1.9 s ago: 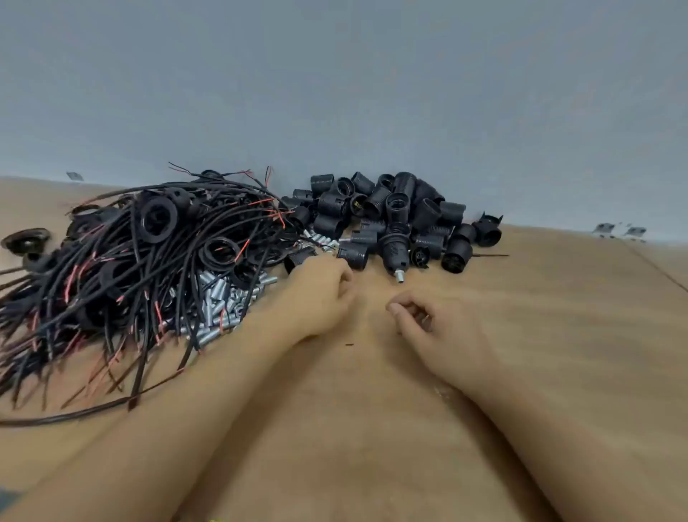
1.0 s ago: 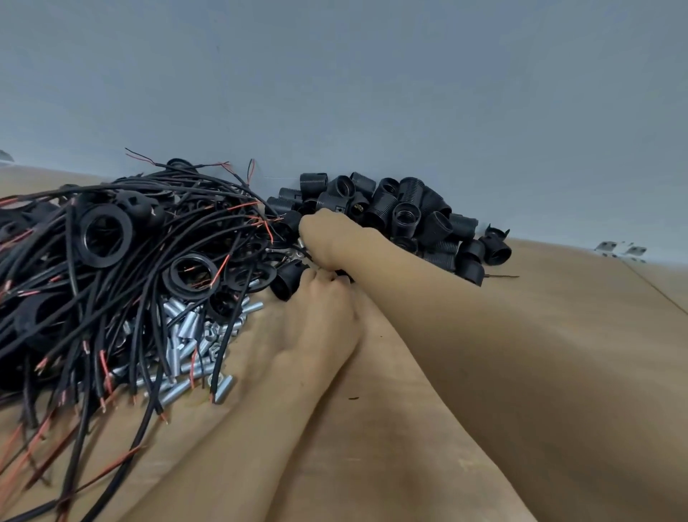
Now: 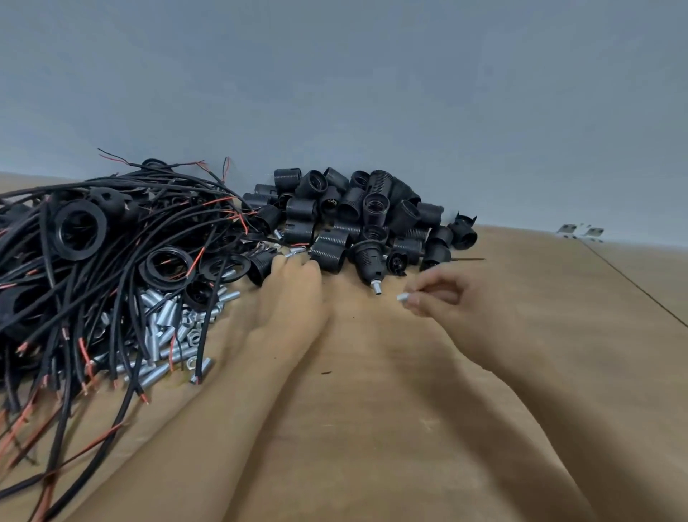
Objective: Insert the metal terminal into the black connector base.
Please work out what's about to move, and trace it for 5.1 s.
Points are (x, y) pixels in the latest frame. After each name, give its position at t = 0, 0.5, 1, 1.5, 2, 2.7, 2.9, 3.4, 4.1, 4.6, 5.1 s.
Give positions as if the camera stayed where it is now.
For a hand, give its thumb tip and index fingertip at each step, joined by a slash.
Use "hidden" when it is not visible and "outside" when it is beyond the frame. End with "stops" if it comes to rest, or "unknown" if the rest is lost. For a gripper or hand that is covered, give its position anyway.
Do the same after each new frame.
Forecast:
small silver hex nut: hidden hidden (382, 290) (388, 296) hidden hidden hidden hidden (405, 288) (405, 290) (414, 291)
left hand: (307, 279)/(314, 277) (295, 280)/(307, 279) (377, 291)/(378, 280) (383, 297)/(390, 290) (388, 301)/(390, 288) (384, 296)/(389, 289) (384, 296)/(388, 288) (384, 295)/(390, 289) (361, 293)/(387, 260) (363, 281)/(380, 258) (357, 270)/(384, 260)
right hand: (406, 299)/(407, 293) (411, 296)/(413, 296) (402, 298)/(405, 289) (401, 302)/(396, 290) (402, 301)/(402, 297) (403, 303)/(401, 290) (403, 302)/(401, 288) (401, 306)/(399, 297) (417, 281)/(413, 299) (417, 280)/(418, 304) (420, 276)/(423, 303)

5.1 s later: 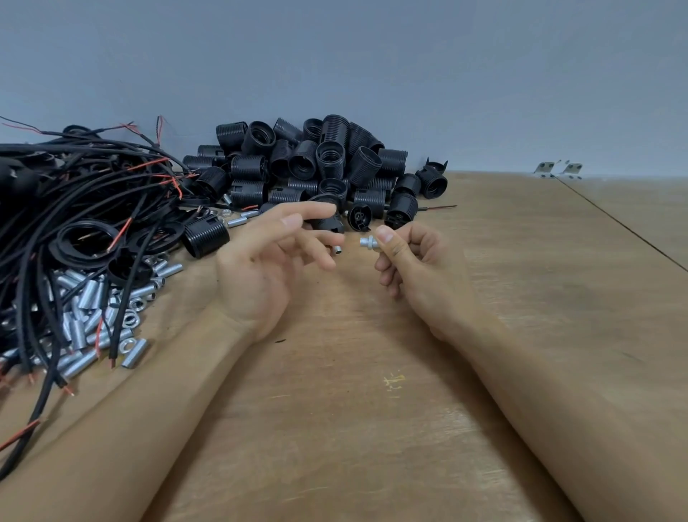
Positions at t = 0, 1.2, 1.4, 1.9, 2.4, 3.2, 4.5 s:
silver threaded metal tube: (369, 242) (368, 251) (369, 249) (368, 248) (390, 235) (414, 218) (385, 227)
small silver hex nut: (371, 242) (371, 251) (371, 249) (370, 248) hidden hidden (387, 227)
black ribbed socket body: (205, 237) (203, 230) (222, 232) (237, 225) (237, 229) (228, 227) (228, 227)
left hand: (299, 223)/(332, 210) (210, 225)/(198, 203) (215, 244)/(214, 212) (221, 248)/(240, 194) (234, 233)/(232, 222) (374, 215)/(374, 205) (268, 122)/(272, 125)
right hand: (376, 226)/(381, 255) (376, 235)/(376, 263) (378, 235)/(377, 260) (376, 234)/(376, 255) (398, 227)/(397, 227) (424, 218)/(422, 215) (391, 229)/(391, 224)

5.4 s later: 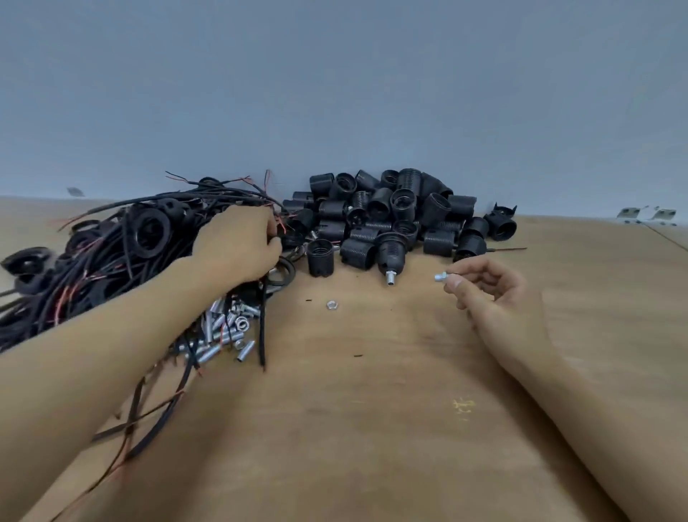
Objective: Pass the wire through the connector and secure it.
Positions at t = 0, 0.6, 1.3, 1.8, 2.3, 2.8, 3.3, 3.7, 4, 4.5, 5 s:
silver threaded metal tube: (442, 278) (440, 278) (445, 281) (436, 281) (440, 275) (441, 273) (432, 278) (426, 285) (425, 287) (432, 293) (431, 288)
small silver hex nut: (444, 277) (442, 278) (447, 280) (438, 281) (442, 275) (443, 273) (434, 278) (426, 285) (424, 287) (428, 293) (425, 287)
black cable with red lead: (263, 307) hidden hidden (330, 315) (335, 334) (281, 305) (311, 289) stops
bundle of black cables: (145, 258) (164, 278) (164, 267) stops
left hand: (275, 231)/(272, 232) (210, 210)/(240, 204) (283, 309)/(278, 290) (337, 291)/(352, 281) (343, 297)/(360, 277) (295, 278)/(305, 255) (413, 295)/(402, 262) (402, 278)/(415, 272) (403, 294)/(410, 269) (405, 291)/(418, 272) (404, 286)/(415, 271)
right hand: (445, 279)/(447, 275) (444, 277)/(445, 275) (450, 276)/(448, 275) (443, 279)/(442, 276) (447, 279)/(447, 273) (449, 276)/(446, 270) (441, 280)/(438, 275) (430, 289)/(428, 283) (432, 287)/(428, 289) (436, 277)/(431, 309) (438, 265)/(434, 299)

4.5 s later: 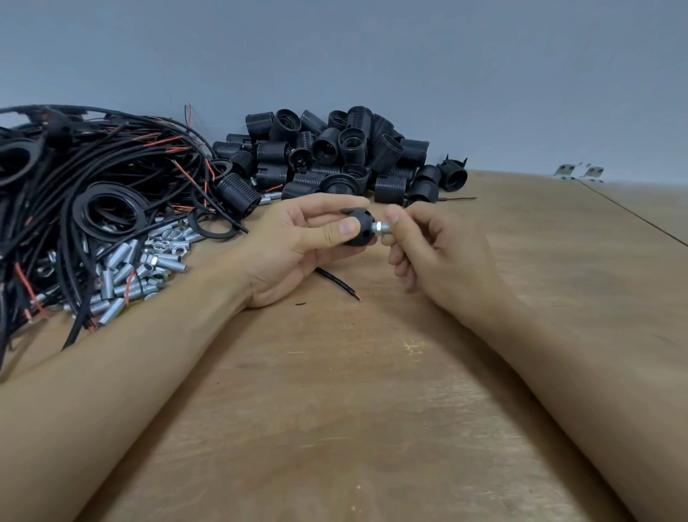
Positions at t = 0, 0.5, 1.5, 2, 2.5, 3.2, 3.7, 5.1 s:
silver threaded metal tube: (383, 227) (382, 222) (379, 224) (375, 205) (371, 186) hidden hidden (295, 175)
small silver hex nut: (378, 227) (376, 222) (377, 224) (372, 208) (367, 192) hidden hidden hidden
black domed connector cap: (359, 226) (357, 224) (362, 224) (361, 216) (360, 208) (325, 180) (329, 183) (318, 180)
black cable with red lead: (239, 226) (239, 226) (239, 226) (229, 216) outside (481, 159) (484, 160) (448, 173)
left hand: (354, 225)/(368, 206) (352, 220)/(364, 206) (360, 227)/(366, 206) (377, 254)/(368, 257) (366, 205)/(360, 190) (308, 162)/(329, 174) (315, 166)/(337, 173) (314, 170)/(312, 163)
right hand: (388, 209)/(383, 244) (389, 193)/(386, 238) (386, 200)/(407, 258) (245, 201)/(262, 198) (341, 13)/(338, 22) (490, 150)/(473, 164) (479, 157)/(461, 169) (441, 164)/(430, 180)

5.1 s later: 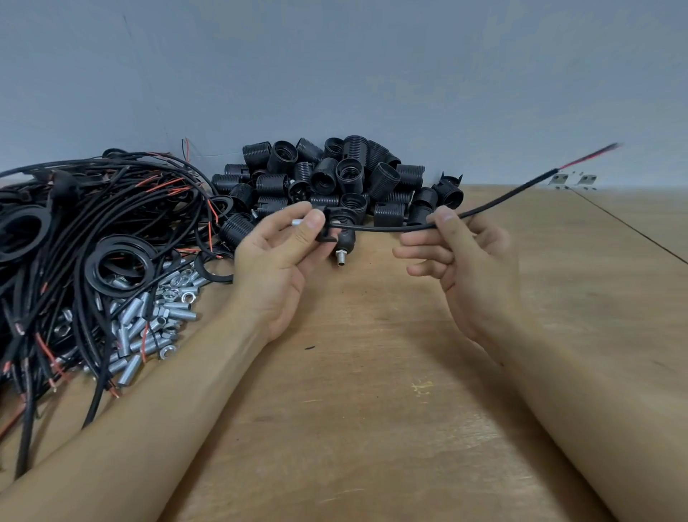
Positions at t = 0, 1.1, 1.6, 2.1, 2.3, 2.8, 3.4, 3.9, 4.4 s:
silver threaded metal tube: (298, 223) (382, 266) (514, 247) hidden hidden hidden (445, 323) hidden hidden
small silver hex nut: hidden (385, 265) (519, 244) hidden hidden hidden hidden hidden hidden
black domed connector cap: (320, 226) (400, 260) (531, 232) (487, 264) (468, 278) (414, 317) (422, 309) (409, 313) hidden
black cable with red lead: (446, 220) (440, 242) (469, 270) (447, 185) (546, 337) (531, 326) (553, 330) (527, 338) (511, 338)
black ribbed socket body: (237, 230) (237, 230) (237, 230) (243, 233) (246, 234) (323, 268) (341, 273) (325, 265) (335, 274)
left hand: (316, 220)/(313, 208) (372, 263)/(362, 288) (394, 297)/(387, 305) (282, 231)/(260, 201) (264, 239)/(240, 203) (363, 250)/(359, 257) (378, 292)/(354, 221) (322, 224)/(341, 256) (333, 229)/(353, 269)
right hand: (438, 207)/(428, 221) (402, 241)/(395, 226) (573, 197)/(524, 195) (454, 170)/(432, 189) (390, 250)/(368, 248) (376, 261)/(377, 267) (379, 251)/(378, 256) (370, 259)/(365, 254) (370, 252)/(369, 252)

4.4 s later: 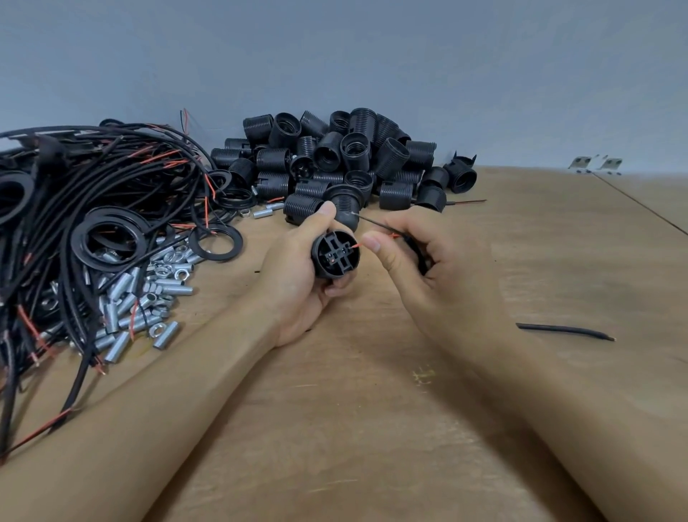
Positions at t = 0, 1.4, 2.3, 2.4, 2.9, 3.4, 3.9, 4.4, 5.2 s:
black domed connector cap: hidden hidden hidden hidden hidden (398, 303) (433, 298) (405, 260) (379, 264)
black cable with red lead: (525, 326) (492, 328) (512, 327) (511, 326) (508, 327) (531, 336) (489, 324) (388, 244) (562, 323)
black ribbed socket body: (334, 253) (335, 261) (333, 254) (334, 255) (336, 259) (343, 251) (343, 247) (328, 243) (354, 263)
left hand: (334, 205)/(354, 248) (322, 208)/(339, 251) (328, 207)/(341, 244) (327, 207)/(341, 244) (325, 206)/(352, 253) (352, 199)/(357, 235) (351, 200)/(357, 240) (339, 195)/(346, 230) (346, 206)/(363, 240)
right hand: (372, 230)/(372, 230) (355, 246)/(366, 260) (362, 243)/(358, 246) (362, 242)/(357, 246) (353, 253)/(354, 258) (367, 229)/(362, 225) (422, 325)/(409, 286) (399, 274)/(388, 237) (368, 269)/(366, 241)

